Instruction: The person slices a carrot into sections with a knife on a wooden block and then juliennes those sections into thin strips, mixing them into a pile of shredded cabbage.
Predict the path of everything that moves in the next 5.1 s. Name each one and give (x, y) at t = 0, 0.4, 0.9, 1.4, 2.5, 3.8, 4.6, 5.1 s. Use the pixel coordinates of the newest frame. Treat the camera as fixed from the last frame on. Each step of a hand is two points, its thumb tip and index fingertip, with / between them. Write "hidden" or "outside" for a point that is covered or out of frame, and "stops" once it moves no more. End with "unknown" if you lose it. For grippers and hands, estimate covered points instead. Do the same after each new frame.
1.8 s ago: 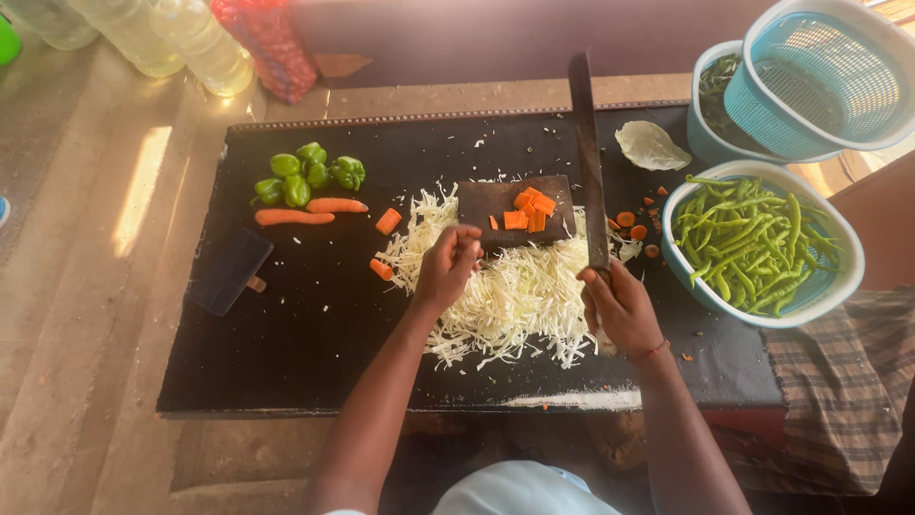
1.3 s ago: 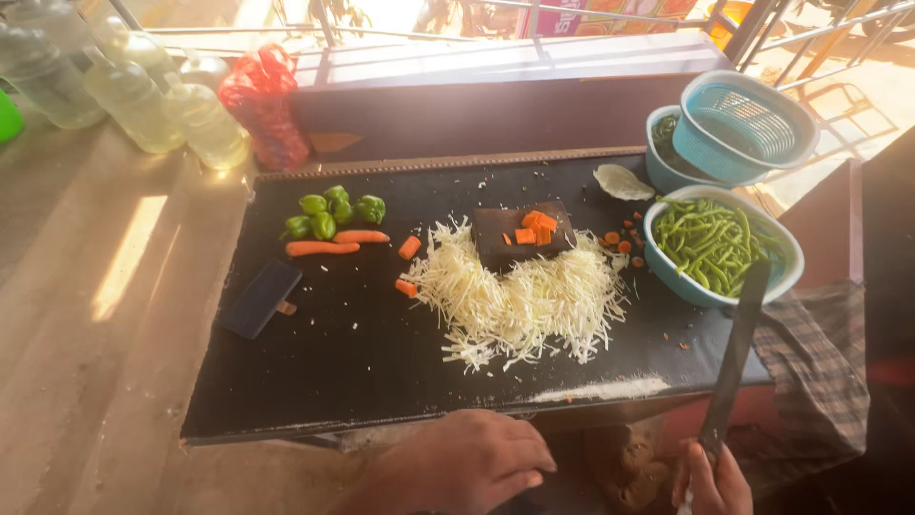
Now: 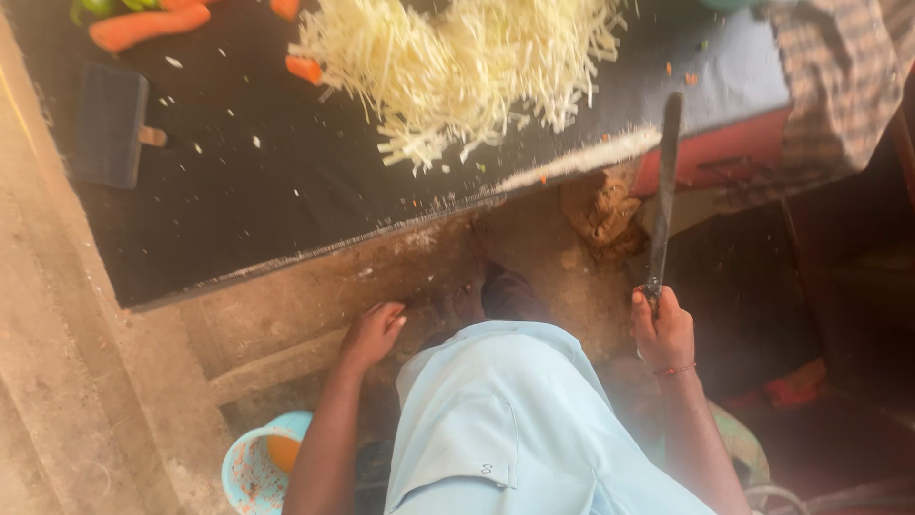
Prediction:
long knife: (663, 215) outside outside outside outside (548, 82) stops
pale cabbage leaf: outside outside outside outside outside (607, 276) (560, 342) (554, 331)
left hand: (401, 321)/(399, 309) (420, 194)/(421, 181) outside outside outside (488, 235)/(515, 190) unknown
right hand: (635, 296)/(636, 301) (601, 135)/(596, 134) (598, 67)/(587, 71) (601, 68)/(589, 71) (615, 60)/(614, 52) (626, 271)/(637, 266) (584, 339)/(585, 342) (564, 322)/(571, 331)

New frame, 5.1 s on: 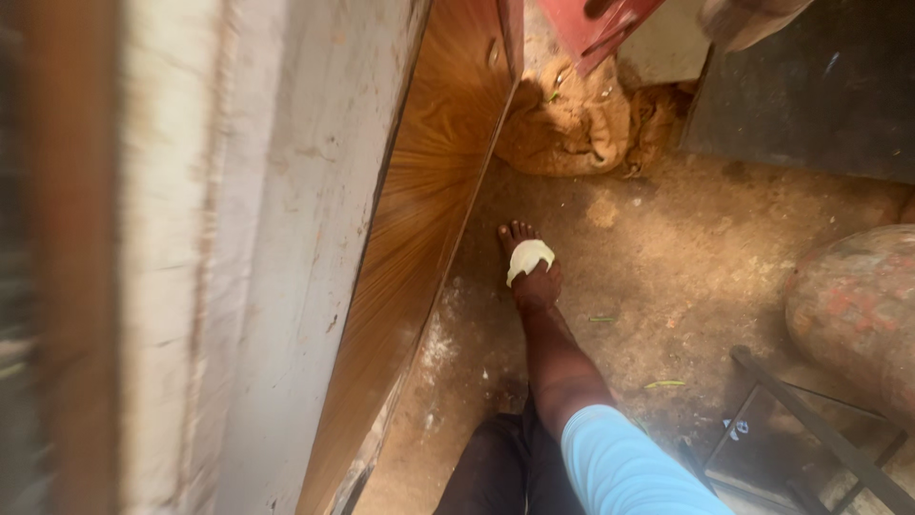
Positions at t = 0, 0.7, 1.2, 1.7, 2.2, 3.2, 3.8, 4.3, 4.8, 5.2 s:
pale cabbage leaf: (529, 259) (434, 257) stops
right hand: (514, 268)/(532, 261) (602, 310)/(605, 307) (515, 345)/(518, 331) outside outside outside outside outside outside outside

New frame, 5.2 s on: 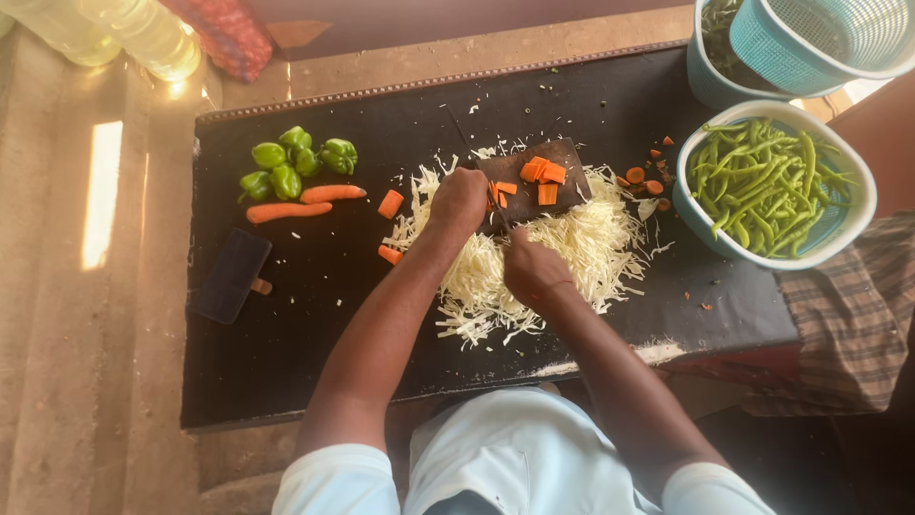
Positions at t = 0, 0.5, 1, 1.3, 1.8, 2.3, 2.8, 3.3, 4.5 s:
long knife: (496, 203) (497, 217) (500, 219) (499, 201) (504, 231) (497, 217) (498, 220) (494, 216) (595, 223)
stack of carrot slices: (492, 192) (491, 190) (487, 185) (488, 184) (492, 201) (496, 195) (498, 193) (497, 189) (512, 257)
left hand: (476, 197)/(476, 199) (472, 192)/(473, 196) (467, 190)/(472, 194) (465, 192)/(471, 191) (463, 203)/(470, 201) (470, 201)/(471, 198) (474, 206)/(476, 204) (471, 203)/(473, 201) (503, 202)/(505, 179)
right hand: (516, 254)/(522, 263) (510, 257)/(517, 256) (520, 264)/(529, 268) (511, 246)/(524, 245) (530, 284)/(533, 278) (522, 271)/(521, 263) (509, 257)/(512, 249) (516, 273)/(525, 268) (593, 293)/(598, 301)

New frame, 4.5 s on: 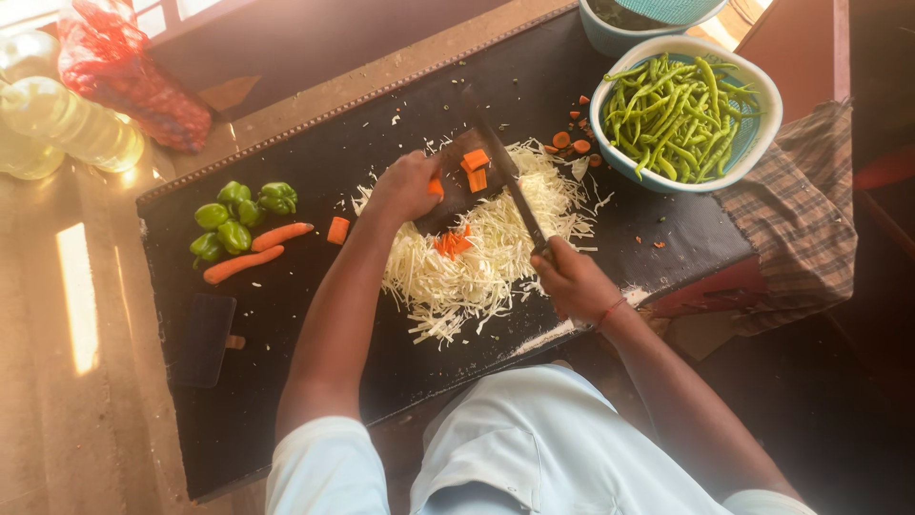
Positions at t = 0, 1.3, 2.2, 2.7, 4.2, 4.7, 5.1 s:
long knife: (515, 193) (448, 221) (451, 219) (456, 228) (478, 220) (462, 229) (460, 225)
left hand: (437, 197)/(435, 176) (425, 199)/(427, 198) (425, 197)/(429, 196) (427, 205)/(426, 200) (436, 183)/(430, 184) (427, 193)/(422, 184) (436, 198)/(434, 189)
right hand: (533, 260)/(542, 267) (473, 264)/(481, 261) (469, 257)/(479, 258) (477, 278)/(493, 275) (499, 272)/(513, 275) (477, 282)/(494, 281) (480, 282)/(496, 276)

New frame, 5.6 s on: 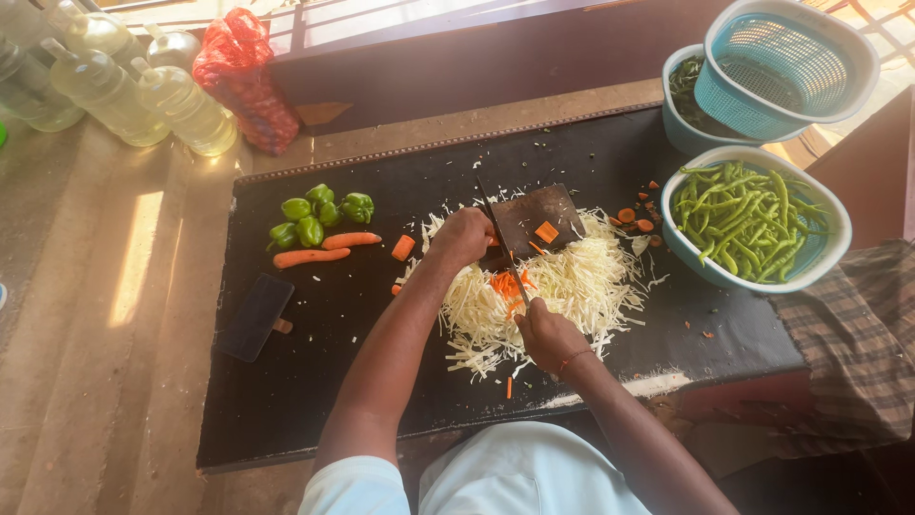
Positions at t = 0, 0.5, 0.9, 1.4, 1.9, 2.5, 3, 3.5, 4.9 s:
long knife: (512, 266) (511, 269) (505, 265) (505, 271) (501, 249) (499, 255) (526, 248) (596, 246) (522, 277)
left hand: (490, 240)/(493, 236) (481, 238)/(486, 236) (478, 240)/(481, 243) (480, 242)/(485, 240) (478, 237)/(482, 238) (480, 241)/(483, 236) (499, 234)/(493, 200) (546, 238)/(540, 221) (481, 225)/(487, 225)
right hand: (518, 316)/(537, 318) (517, 317)/(530, 324) (512, 299)/(520, 305) (514, 318)/(528, 318) (517, 301)/(531, 305) (513, 295)/(527, 299) (539, 298)/(547, 311) (594, 300)/(583, 307) (530, 317)/(546, 321)

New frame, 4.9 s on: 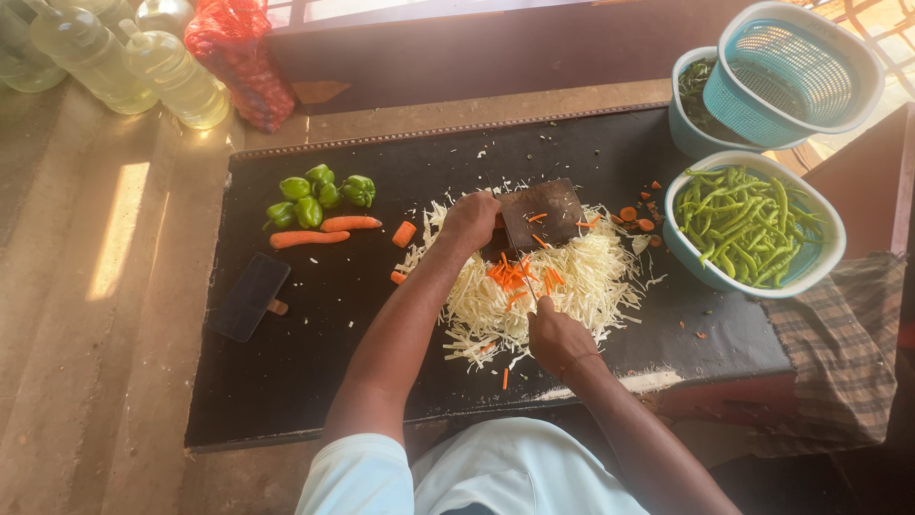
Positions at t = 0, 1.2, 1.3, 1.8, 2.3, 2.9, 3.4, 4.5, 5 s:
long knife: (523, 272) (519, 271) (513, 267) (512, 245) (574, 214) (686, 258) (572, 275) (607, 271) (573, 238)
thick carrot chunk: (403, 233) (403, 233) (403, 233) (403, 233) (403, 233) (403, 233) hidden (529, 222) (532, 222)
left hand: (484, 218)/(490, 218) (482, 226)/(486, 224) (480, 225)/(485, 222) (481, 224)/(485, 224) (500, 233)/(507, 202) (581, 292)/(586, 237) (441, 229)/(434, 208) (528, 239)/(523, 199) (530, 227)/(523, 211)
right hand: (530, 312)/(545, 317) (536, 316)/(549, 323) (523, 313)/(537, 316) (530, 290)/(544, 295) (591, 283)/(598, 294) (669, 316)/(665, 324) (590, 325)/(577, 338) (609, 344)/(613, 354) (576, 300)/(592, 307)

